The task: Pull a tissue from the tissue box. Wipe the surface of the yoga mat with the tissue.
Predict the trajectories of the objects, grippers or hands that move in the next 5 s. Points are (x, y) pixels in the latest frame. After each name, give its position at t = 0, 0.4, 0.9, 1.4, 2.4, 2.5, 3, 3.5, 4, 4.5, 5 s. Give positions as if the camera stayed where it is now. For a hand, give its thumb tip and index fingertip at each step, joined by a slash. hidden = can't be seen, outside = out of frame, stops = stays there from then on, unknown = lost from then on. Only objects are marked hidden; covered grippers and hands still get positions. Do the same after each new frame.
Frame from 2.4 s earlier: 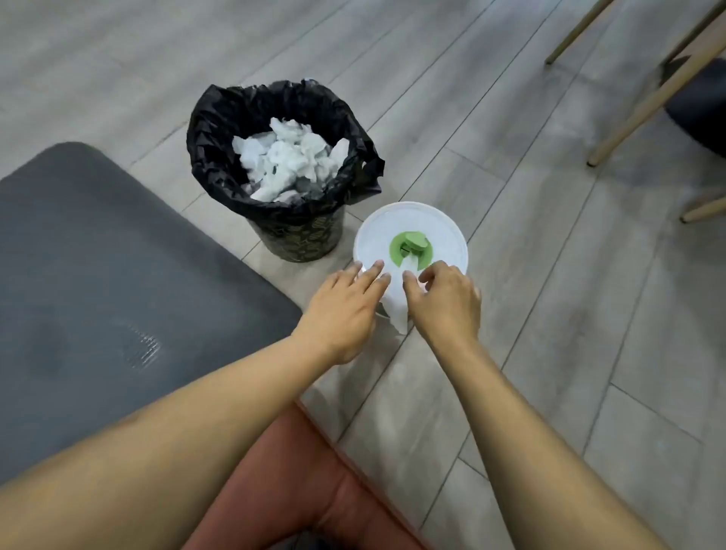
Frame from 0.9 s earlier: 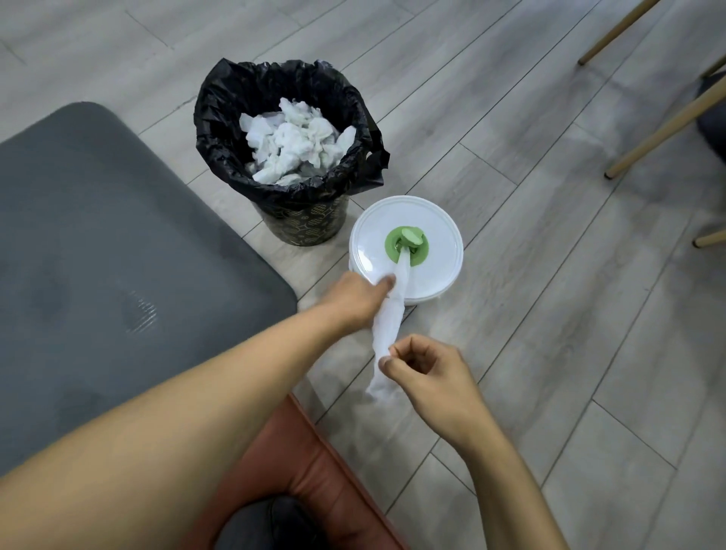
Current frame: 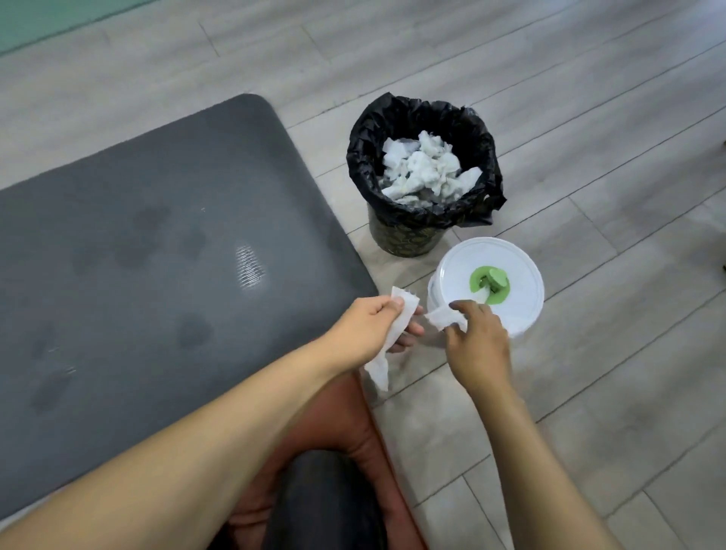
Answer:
white wet tissue: (391, 336) (314, 304) (198, 301) (66, 326) (40, 280) (53, 274) (98, 258) (119, 241) (162, 264) (177, 268) (196, 210)
left hand: (398, 299)/(417, 316) (303, 274)/(310, 306) (126, 267)/(156, 294) (17, 283)/(41, 316) (10, 271)/(31, 282) (12, 261)/(32, 281) (78, 258)/(57, 224) (73, 222)/(81, 237) (148, 262)/(157, 257) (160, 272)/(158, 262) (184, 213)/(194, 205)
right hand: (456, 325)/(454, 305) (312, 307)/(306, 309) (213, 318)/(221, 315) (83, 344)/(92, 349) (31, 253)/(50, 236) (55, 243)/(72, 214) (94, 248)/(108, 235) (128, 230)/(138, 230) (165, 255)/(163, 252) (190, 235)/(184, 248) (198, 207)/(190, 203)

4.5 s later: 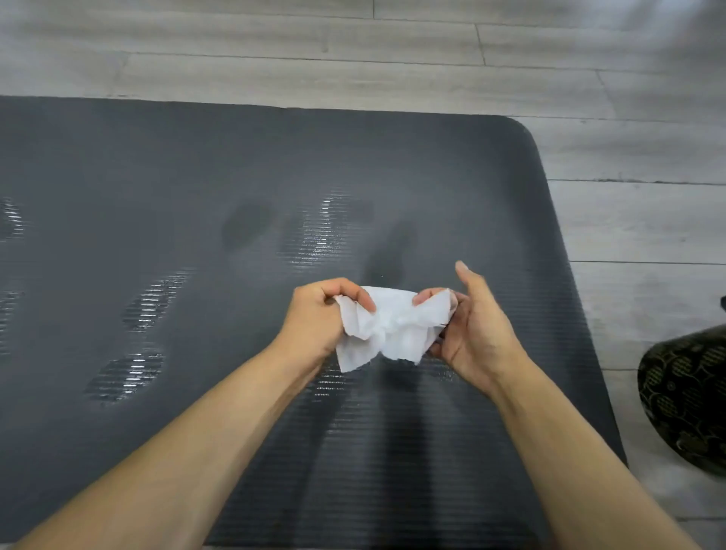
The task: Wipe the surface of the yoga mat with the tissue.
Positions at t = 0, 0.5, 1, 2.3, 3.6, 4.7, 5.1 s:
white wet tissue: (391, 325) (432, 241) (469, 199) (481, 122) (419, 139) (521, 154) (519, 151)
left hand: (362, 316)/(378, 307) (414, 237)/(431, 232) (419, 197)/(422, 179) (409, 176)/(411, 152) (409, 175)/(396, 147) (410, 170)/(396, 142) (426, 204)/(409, 179)
right hand: (433, 284)/(417, 299) (440, 238)/(427, 226) (443, 219)/(446, 197) (470, 133)/(465, 128) (446, 154)/(440, 141) (527, 175)/(522, 161) (524, 171)/(519, 154)

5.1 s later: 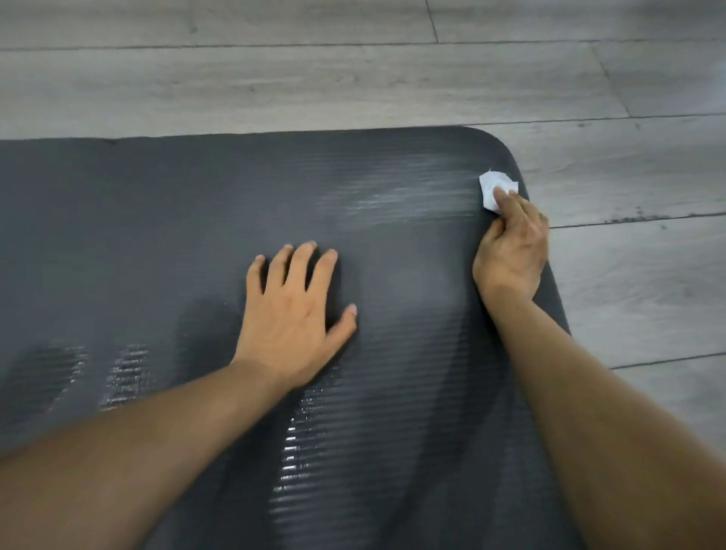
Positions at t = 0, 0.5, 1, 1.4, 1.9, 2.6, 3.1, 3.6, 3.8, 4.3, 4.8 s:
white wet tissue: (498, 189) (486, 194) (513, 206) (486, 220) (392, 273) (545, 247) (486, 281) (429, 327) (431, 325) (252, 396) (337, 361)
left hand: (354, 306)/(327, 253) (337, 403)/(333, 271) (337, 405)/(333, 271) (337, 407)/(333, 271) (340, 410)/(335, 271) (339, 411)/(335, 272) (339, 412)/(335, 272) (338, 408)/(319, 285) (279, 511)/(239, 400) outside/(213, 437) outside/(215, 433)
right hand: (507, 221)/(498, 192) (469, 228)/(457, 218) (526, 246)/(510, 237) (488, 261)/(471, 247) (441, 294)/(427, 277) (553, 289)/(538, 267) (510, 328)/(493, 307) (445, 370)/(432, 345) (447, 371)/(433, 342) (279, 455)/(259, 427) (351, 421)/(334, 394)

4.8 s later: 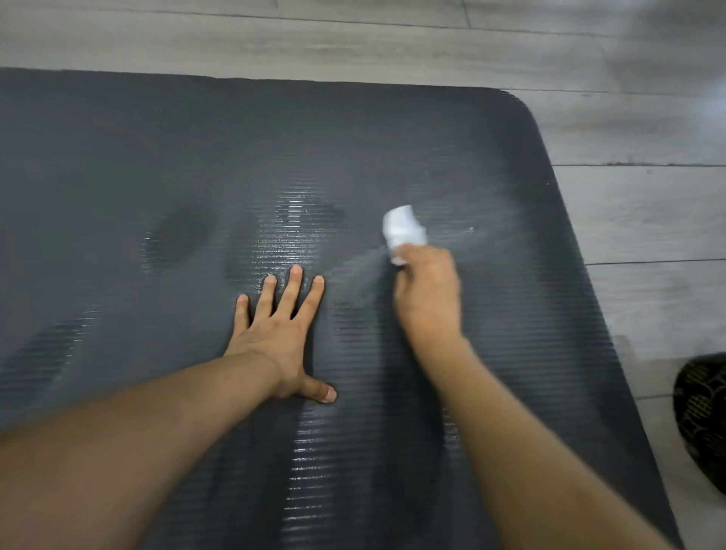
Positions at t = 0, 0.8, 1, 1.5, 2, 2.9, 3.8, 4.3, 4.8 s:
white wet tissue: (404, 231) (336, 282) (523, 237) (378, 290) (361, 334) (587, 347) (383, 449) (635, 437) (627, 494)
left hand: (337, 396)/(316, 273) (340, 400)/(321, 271) (341, 401)/(323, 265) (342, 403)/(324, 267) (343, 402)/(335, 301) (361, 491)/(340, 350) stops
right hand: (413, 276)/(398, 261) (345, 324)/(330, 310) (530, 272)/(512, 257) (432, 315)/(417, 294) (377, 381)/(362, 363) (593, 392)/(570, 373) (405, 507)/(393, 491) (622, 482)/(602, 458) (643, 534)/(631, 519)

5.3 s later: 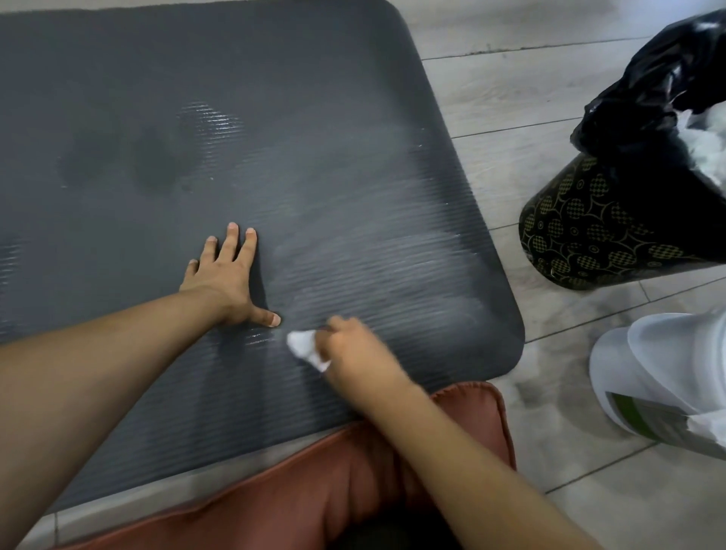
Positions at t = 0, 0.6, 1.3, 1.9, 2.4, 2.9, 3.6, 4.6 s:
white wet tissue: (306, 347) (276, 319) (251, 81) (261, 80) outside outside outside (300, 8)
left hand: (283, 322)/(249, 225) (275, 304)/(244, 231) (164, 172)/(164, 150) (182, 54)/(180, 36) (182, 57)/(177, 40) (180, 55)/(176, 36) (180, 55)/(175, 34) (170, 63)/(166, 58)
right hand: (332, 338)/(337, 332) (295, 357)/(284, 342) (264, 101)/(255, 93) (273, 109)/(258, 90) (208, 23)/(198, 12) (297, 14)/(291, 12) (340, 27)/(337, 10) (307, 39)/(302, 21)

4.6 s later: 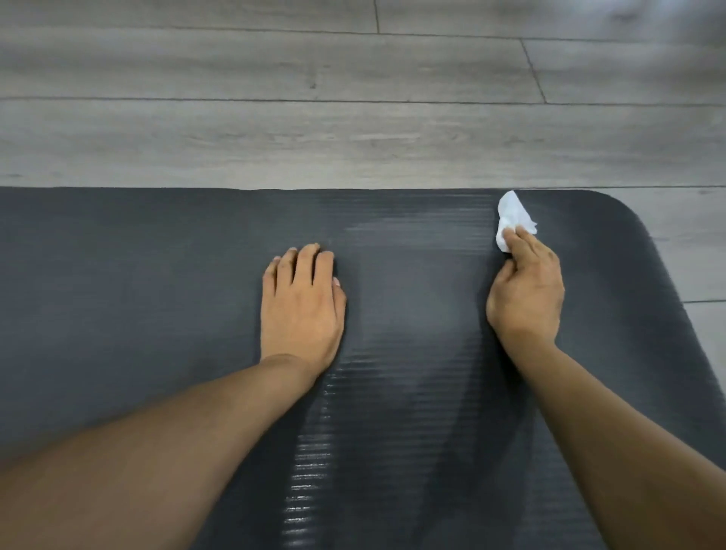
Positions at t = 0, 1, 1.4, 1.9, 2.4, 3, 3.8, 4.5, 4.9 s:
white wet tissue: (515, 219) (243, 246) (358, 184) (554, 242) (422, 262) (323, 304) (456, 287) (550, 302) (245, 409)
left hand: (329, 290)/(322, 269) (314, 431)/(303, 371) (314, 430)/(303, 370) (315, 428)/(303, 368) (316, 426)/(303, 369) (316, 427)/(303, 368) (314, 426)/(303, 367) outside/(312, 497) outside/(312, 488)
right hand: (517, 262)/(510, 232) (290, 287)/(261, 264) (346, 233)/(334, 211) (528, 291)/(523, 266) (439, 295)/(423, 284) (382, 320)/(370, 313) (498, 325)/(494, 318) (583, 344)/(568, 318) (298, 433)/(289, 425)

